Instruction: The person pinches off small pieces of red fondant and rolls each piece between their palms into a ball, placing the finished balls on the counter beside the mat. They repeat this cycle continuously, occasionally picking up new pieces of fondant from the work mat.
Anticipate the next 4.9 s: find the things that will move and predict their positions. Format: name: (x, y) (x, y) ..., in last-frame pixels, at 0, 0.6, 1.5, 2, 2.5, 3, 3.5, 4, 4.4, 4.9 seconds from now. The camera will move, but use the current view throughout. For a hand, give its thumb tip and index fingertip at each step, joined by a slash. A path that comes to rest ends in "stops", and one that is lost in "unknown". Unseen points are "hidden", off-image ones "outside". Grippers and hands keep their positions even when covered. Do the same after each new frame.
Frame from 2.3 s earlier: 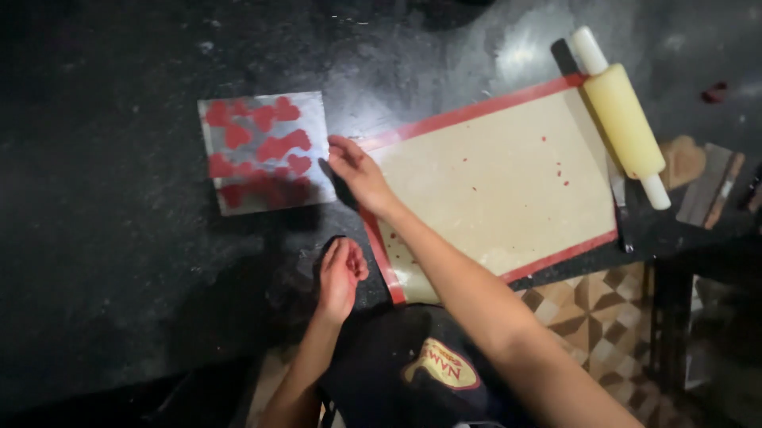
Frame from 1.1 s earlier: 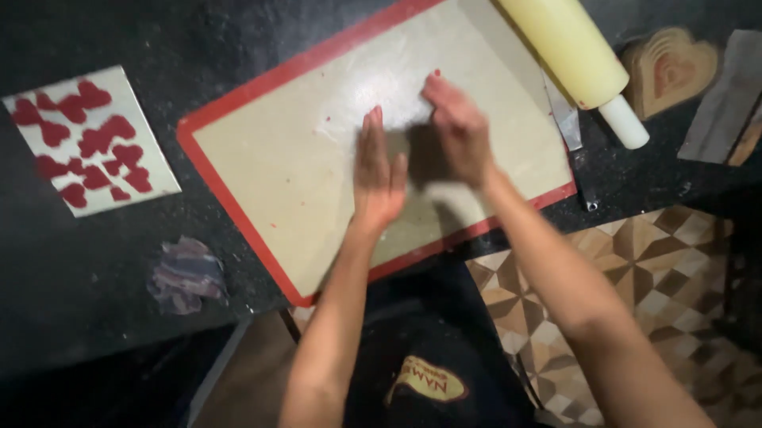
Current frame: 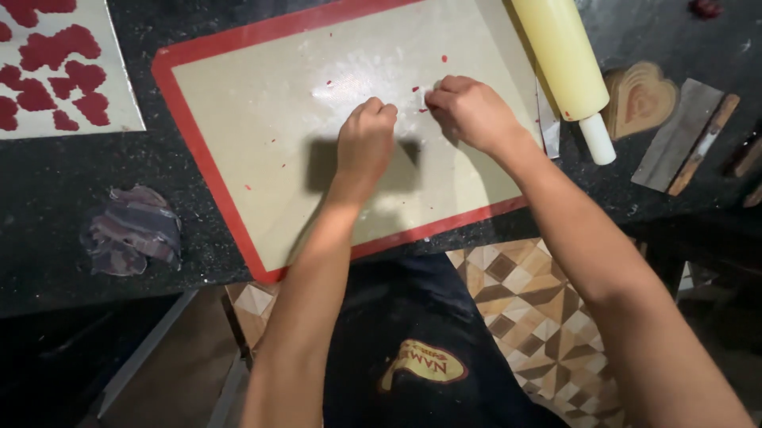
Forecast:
left hand: (385, 120)/(391, 115) (409, 122)/(418, 116) (208, 155)/(212, 152) (242, 220)/(248, 217) (243, 267)/(250, 258) (258, 281)/(262, 272) (308, 261)/(307, 255) (388, 233)/(386, 231) (452, 201)/(458, 190) (463, 183)/(459, 150)
right hand: (439, 115)/(430, 99) (461, 95)/(458, 93) (310, 91)/(303, 87) (306, 180)/(303, 177) (416, 167)/(418, 163) (436, 173)/(434, 172) (518, 150)/(516, 147) (569, 115)/(567, 105) (488, 166)/(482, 166) (506, 133)/(495, 136)

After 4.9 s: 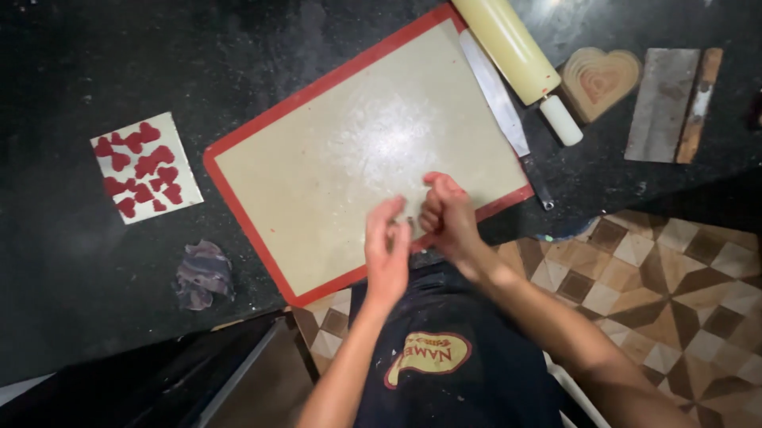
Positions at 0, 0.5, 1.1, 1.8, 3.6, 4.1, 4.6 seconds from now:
small red fondant ball: hidden hidden (370, 255) (384, 245) (633, 3) (666, 18) (461, 219)
left hand: (412, 227)/(404, 201) (357, 239)/(339, 179) (318, 224)/(325, 144) (328, 234)/(350, 134) unknown
right hand: (445, 177)/(430, 183) (391, 217)/(363, 159) (385, 259)/(397, 161) (449, 240)/(465, 131) (643, 37)/(651, 12) (638, 24)/(652, 19) (464, 230)/(465, 210)

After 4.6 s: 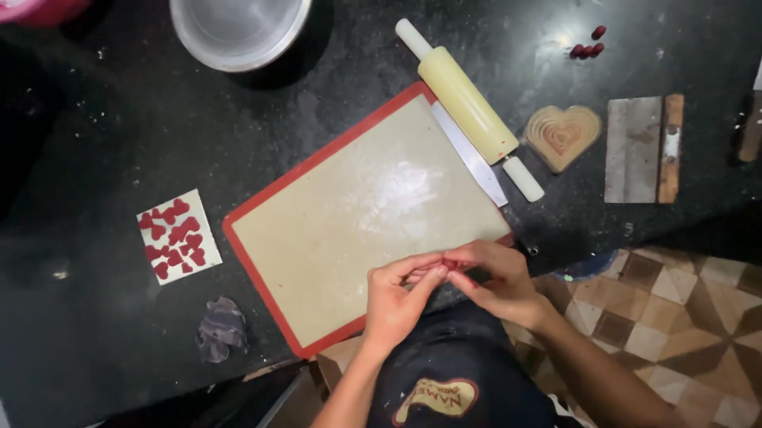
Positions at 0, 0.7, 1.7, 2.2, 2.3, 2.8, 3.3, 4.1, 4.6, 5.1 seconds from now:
small red fondant ball: (448, 264) (401, 285) hidden hidden hidden hidden hidden (471, 215) (616, 75) (615, 48)
left hand: (440, 271)/(440, 252) (358, 269)/(372, 275) (344, 220)/(354, 237) (315, 233)/(323, 190) (317, 241)/(314, 194) (410, 260)/(371, 192) (407, 242)/(394, 193) (397, 164)/(414, 128) (456, 134)/(454, 104) (438, 176)/(439, 165)
right hand: (452, 274)/(449, 256) (400, 297)/(396, 278) (375, 314)/(363, 286) (355, 283)/(343, 229) (376, 266)/(355, 227) (427, 245)/(398, 200) (464, 235)/(452, 182) (491, 184)/(456, 171) (616, 74)/(624, 76) (627, 63)/(646, 41)

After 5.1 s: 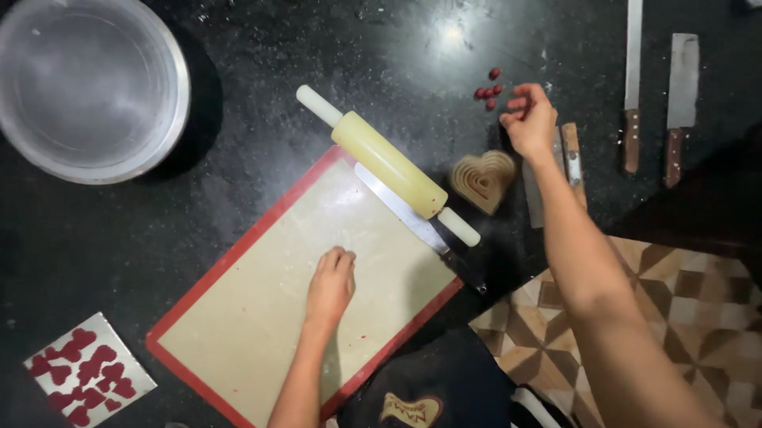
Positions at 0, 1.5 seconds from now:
left hand: (352, 268)/(352, 256) outside
right hand: (504, 117)/(514, 96) (367, 368)/(365, 363)

